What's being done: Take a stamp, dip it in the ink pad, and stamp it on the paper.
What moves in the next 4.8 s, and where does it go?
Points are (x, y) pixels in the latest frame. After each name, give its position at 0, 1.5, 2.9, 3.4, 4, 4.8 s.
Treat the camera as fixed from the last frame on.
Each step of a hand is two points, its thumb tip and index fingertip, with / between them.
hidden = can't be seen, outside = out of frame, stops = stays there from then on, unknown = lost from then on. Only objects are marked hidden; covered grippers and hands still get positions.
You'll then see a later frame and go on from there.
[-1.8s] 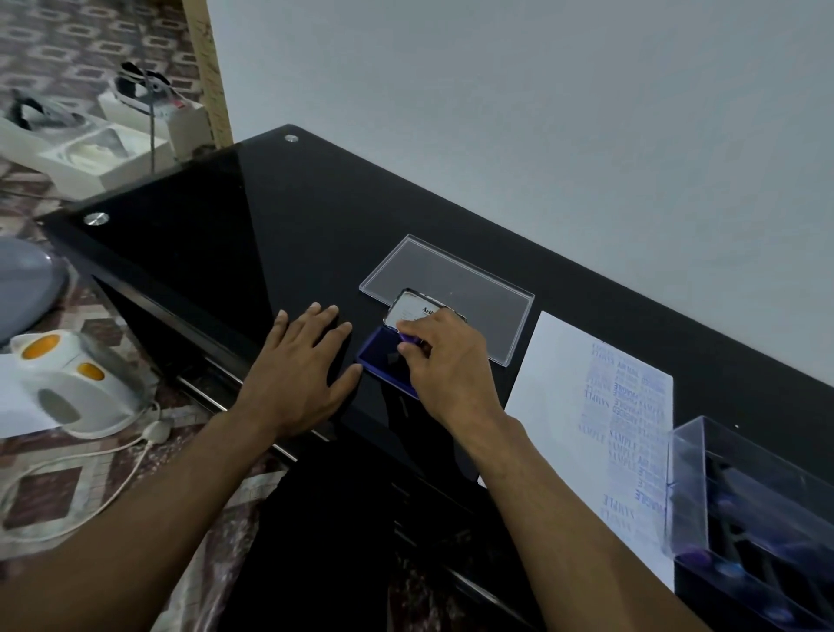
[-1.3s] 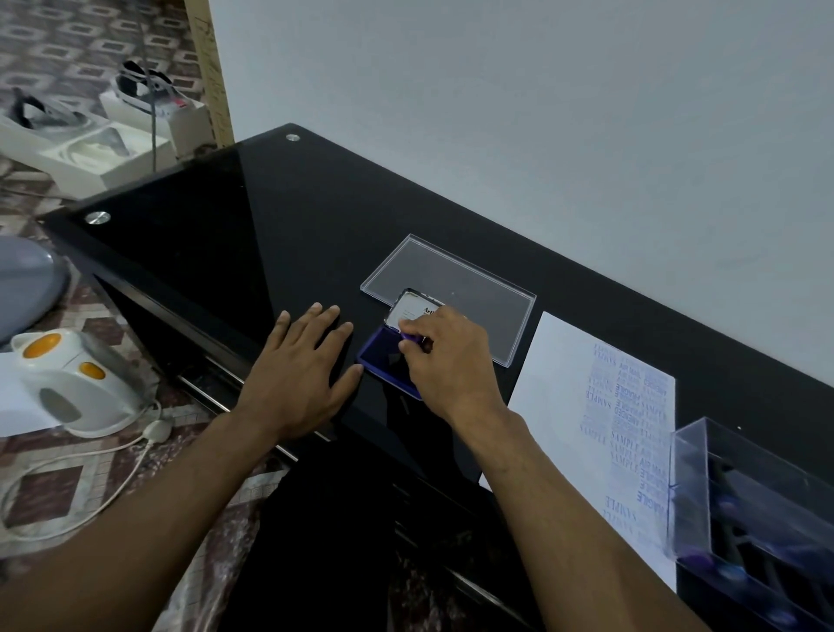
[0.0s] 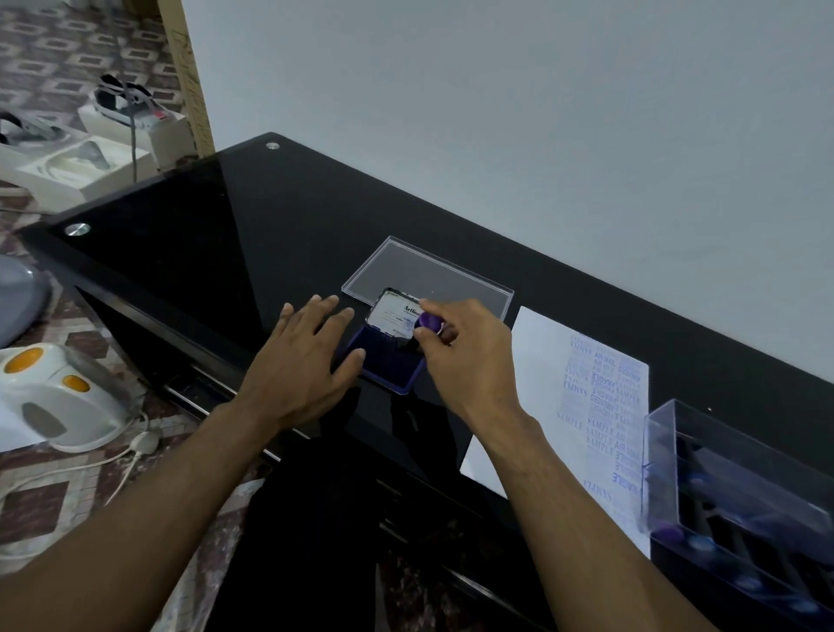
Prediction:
black stamp with purple cap: (424, 328) (605, 416) (588, 417) (587, 416) (587, 415) (637, 412)
left hand: (359, 350)/(346, 309) (544, 404)/(538, 366) stops
right hand: (422, 324)/(427, 299) (608, 406)/(614, 387) (586, 408)/(592, 386) (582, 407)/(588, 390) (584, 406)/(589, 390) (660, 405)/(668, 395)

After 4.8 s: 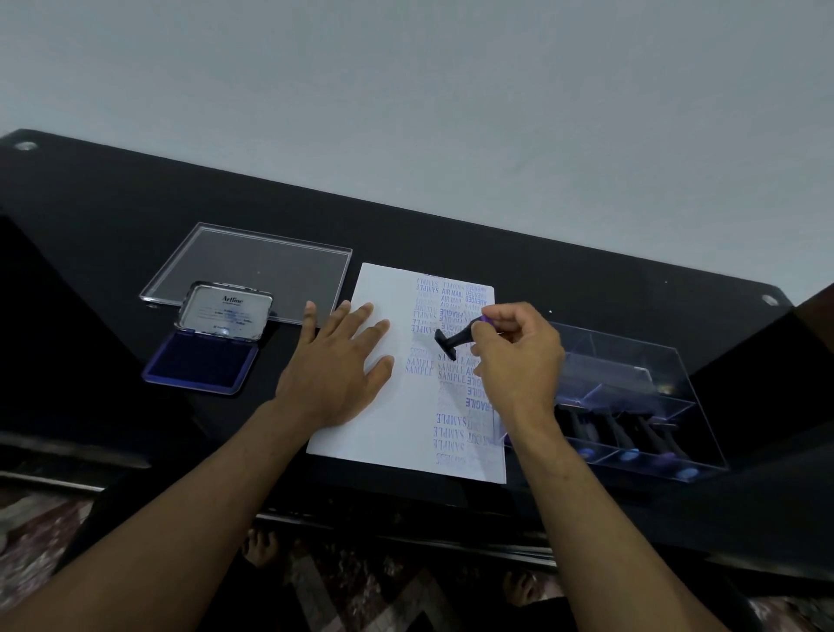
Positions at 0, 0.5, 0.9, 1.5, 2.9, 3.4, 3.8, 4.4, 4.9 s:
black stamp with purple cap: (461, 336) (464, 339) (463, 341) (377, 330) (178, 344) (178, 344) (178, 346) (179, 345) (208, 326)
left hand: (388, 355)/(384, 318) (389, 355)/(385, 317) (389, 355)/(384, 317) (312, 353)/(303, 304) (132, 386)/(129, 347) (136, 386)/(130, 348) (134, 386)/(130, 349) (135, 386)/(129, 348) (141, 373)/(134, 331)
right hand: (480, 324)/(483, 312) (484, 325)/(483, 314) (484, 326)/(483, 316) (393, 314)/(392, 301) (169, 335)/(169, 312) (174, 332)/(173, 308) (174, 334)/(173, 314) (175, 334)/(174, 312) (202, 322)/(203, 299)

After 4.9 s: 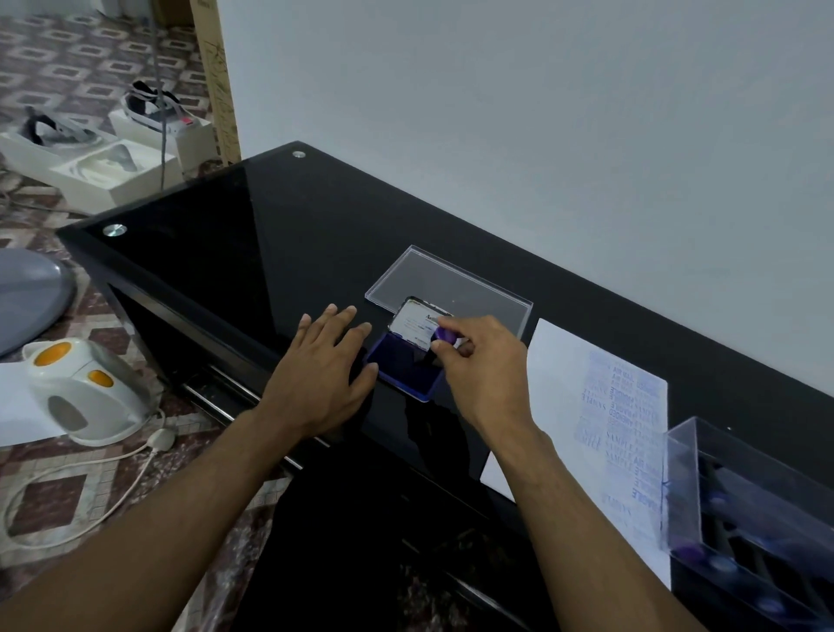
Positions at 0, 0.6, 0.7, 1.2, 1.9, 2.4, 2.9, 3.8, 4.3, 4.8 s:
black stamp with purple cap: (439, 343) (602, 417) (621, 428) (628, 445) (610, 438) stops
left hand: (375, 362)/(364, 323) (539, 405)/(533, 354) (552, 414)/(548, 365) (565, 425)/(563, 385) (562, 427)/(557, 388) stops
right hand: (439, 338)/(441, 319) (606, 409)/(607, 389) (625, 420)/(626, 400) (629, 435)/(636, 414) (608, 428)/(618, 407) (608, 427)/(616, 407) stops

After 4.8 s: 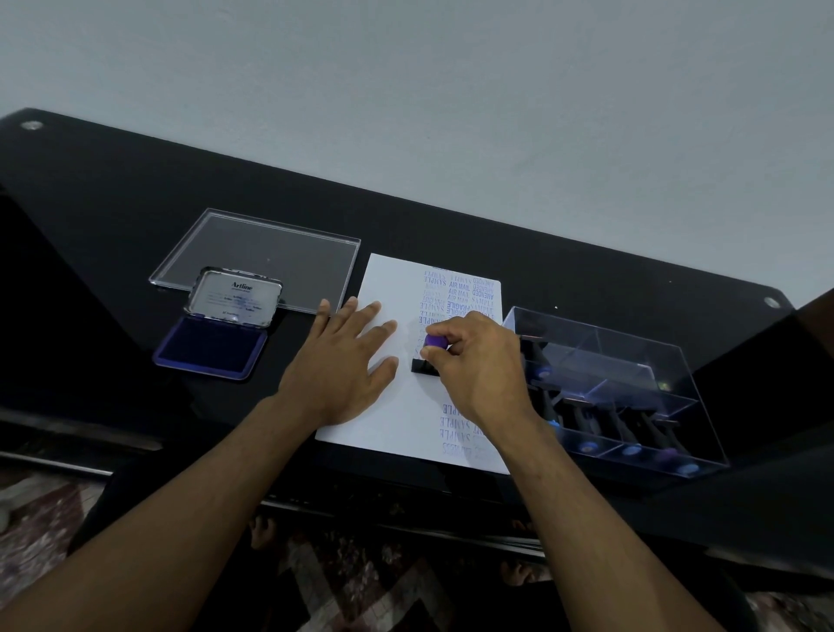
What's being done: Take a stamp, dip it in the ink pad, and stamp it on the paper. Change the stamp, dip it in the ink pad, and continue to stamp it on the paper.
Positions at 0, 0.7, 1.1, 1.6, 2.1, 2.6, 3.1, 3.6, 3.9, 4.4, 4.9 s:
black stamp with purple cap: (431, 353) (427, 355) (439, 346) (480, 343) (478, 343) (472, 339) (556, 338) (691, 374) (680, 376) (661, 368) (655, 381)
left hand: (393, 356)/(391, 320) (392, 357)/(391, 320) (392, 357)/(392, 321) (393, 357)/(392, 320) (391, 358)/(391, 321) (388, 354)/(387, 316) (478, 350)/(471, 307) (616, 373)/(606, 331) (628, 376)/(621, 339) (627, 374)/(613, 347) (590, 357)/(584, 322)
right hand: (427, 341)/(431, 324) (431, 338)/(429, 331) (439, 333)/(444, 318) (504, 330)/(505, 320) (500, 330)/(502, 319) (491, 328)/(496, 306) (574, 327)/(575, 311) (687, 379)/(694, 362) (685, 388)/(684, 373) (681, 378)/(681, 385) (643, 362)/(645, 352)

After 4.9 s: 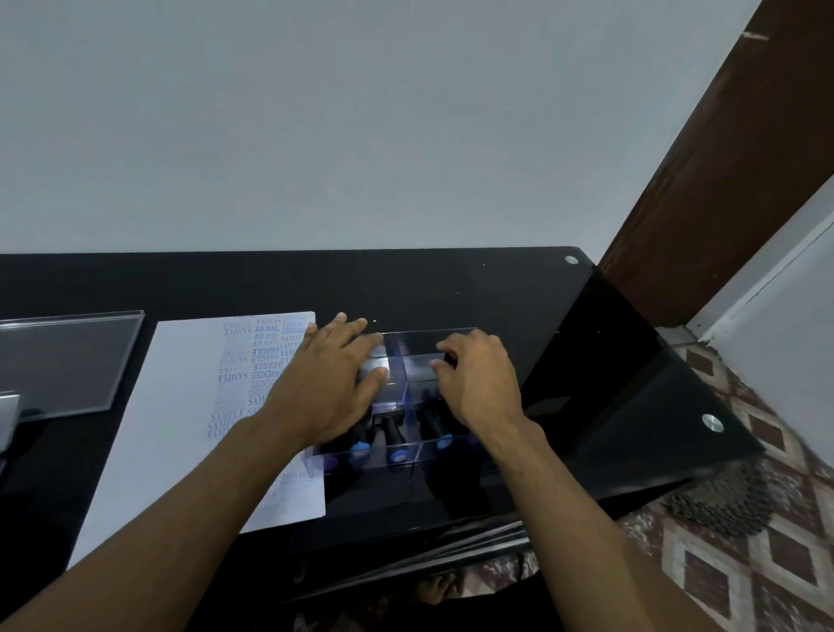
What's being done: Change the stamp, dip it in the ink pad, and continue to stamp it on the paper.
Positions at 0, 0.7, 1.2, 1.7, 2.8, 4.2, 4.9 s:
black stamp with dark blue cap: hidden (325, 374) (345, 376) (351, 366) outside outside outside
left hand: (381, 367)/(378, 333) (293, 402)/(292, 368) (297, 402)/(295, 371) (298, 401)/(296, 371) outside outside outside
right hand: (436, 355)/(440, 344) (320, 374)/(349, 404) (326, 371)/(336, 378) (346, 362)/(348, 352) outside outside outside

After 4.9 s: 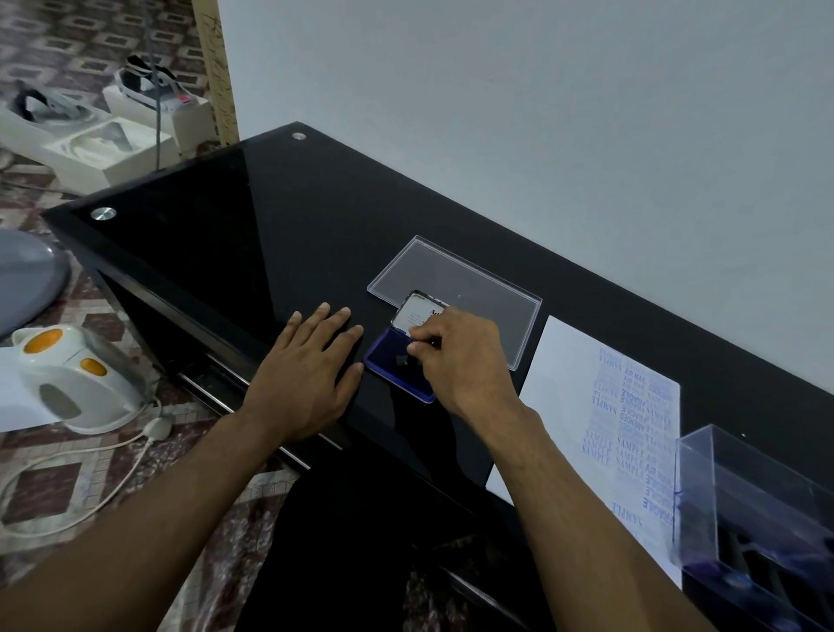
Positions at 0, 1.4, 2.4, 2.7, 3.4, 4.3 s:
black stamp with dark blue cap: (412, 352) (592, 433) (624, 456) (621, 458) (616, 459) (614, 461)
left hand: (360, 362)/(356, 328) (538, 421)/(539, 375) (567, 437)/(567, 398) stops
right hand: (416, 337)/(409, 328) (603, 429)/(598, 401) (632, 451)/(634, 426) (628, 451)/(631, 426) (621, 453)/(623, 430) (623, 451)/(621, 431)

